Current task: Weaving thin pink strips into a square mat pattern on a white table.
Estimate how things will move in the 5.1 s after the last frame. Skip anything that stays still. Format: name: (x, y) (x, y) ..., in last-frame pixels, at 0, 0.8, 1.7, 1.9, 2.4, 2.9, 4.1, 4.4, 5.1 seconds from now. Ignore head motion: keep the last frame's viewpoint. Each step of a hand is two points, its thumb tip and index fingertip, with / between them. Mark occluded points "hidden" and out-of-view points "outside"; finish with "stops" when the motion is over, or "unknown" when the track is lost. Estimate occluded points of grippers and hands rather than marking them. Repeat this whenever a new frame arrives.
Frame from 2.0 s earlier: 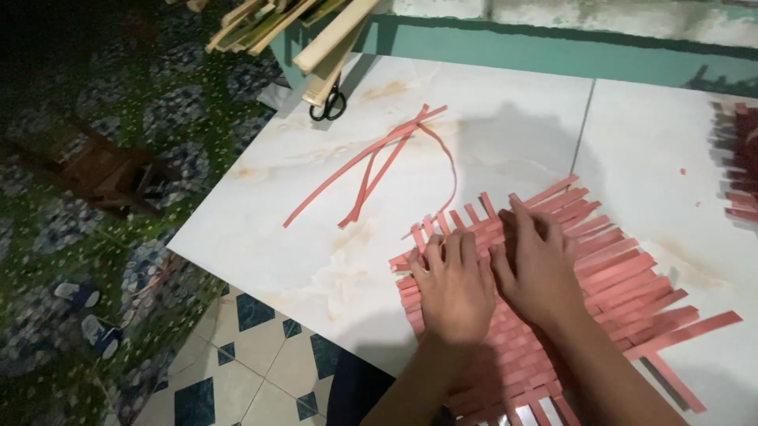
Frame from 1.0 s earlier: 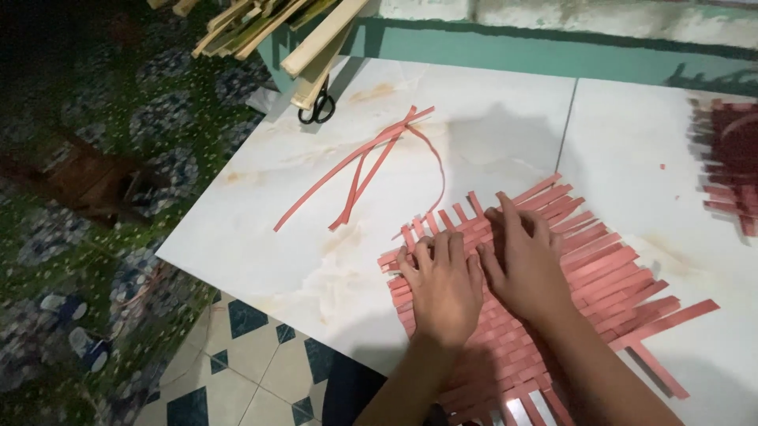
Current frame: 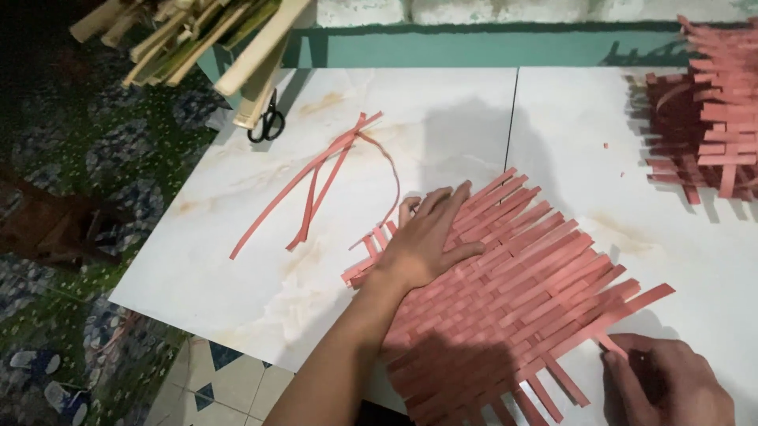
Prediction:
pink woven strip mat: (483, 292) (480, 293) (479, 299) (478, 298) (480, 295) (481, 293) (495, 286) (510, 269) (516, 290)
left hand: (487, 246)/(467, 183) (490, 254)/(472, 203) (487, 271)/(478, 230) (487, 269)/(478, 230) (489, 267)/(462, 241) (489, 267)/(432, 167) (494, 242)/(473, 216) (499, 291)/(484, 252) (505, 363)/(488, 317)
right hand: (610, 358)/(611, 341) (583, 359)/(585, 358) (486, 328)/(540, 341) (488, 332)/(533, 332) (491, 333)/(525, 335) (490, 338)/(519, 306) (514, 371)/(546, 316) (538, 363)/(562, 295) (524, 333)/(573, 278)

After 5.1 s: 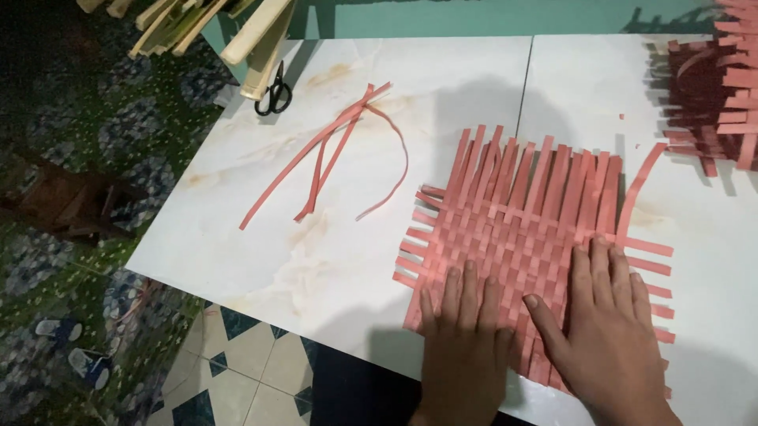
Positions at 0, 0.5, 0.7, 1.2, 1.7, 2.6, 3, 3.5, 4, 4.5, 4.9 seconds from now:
pink woven strip mat: (523, 258) (517, 262) (514, 264) (513, 264) (516, 268) (515, 271) (518, 270) (524, 270) (529, 267) (532, 268) (533, 277)
left hand: (510, 328)/(494, 283) (459, 339)/(464, 302) (456, 339)/(447, 314) (453, 338)/(429, 303) (454, 343)/(437, 316) (431, 346)/(434, 308) (430, 354)/(438, 298) (453, 323)/(448, 278) (520, 339)/(511, 244) (525, 346)/(519, 255) (523, 358)/(515, 254)
right hand: (530, 301)/(583, 247) (526, 315)/(575, 244) (537, 308)/(571, 246) (538, 339)/(558, 255) (541, 340)/(560, 256) (556, 359)/(573, 263) (570, 384)/(587, 257) (692, 310)/(679, 287) (638, 340)/(625, 310) (637, 347)/(620, 311) (638, 330)/(625, 301)

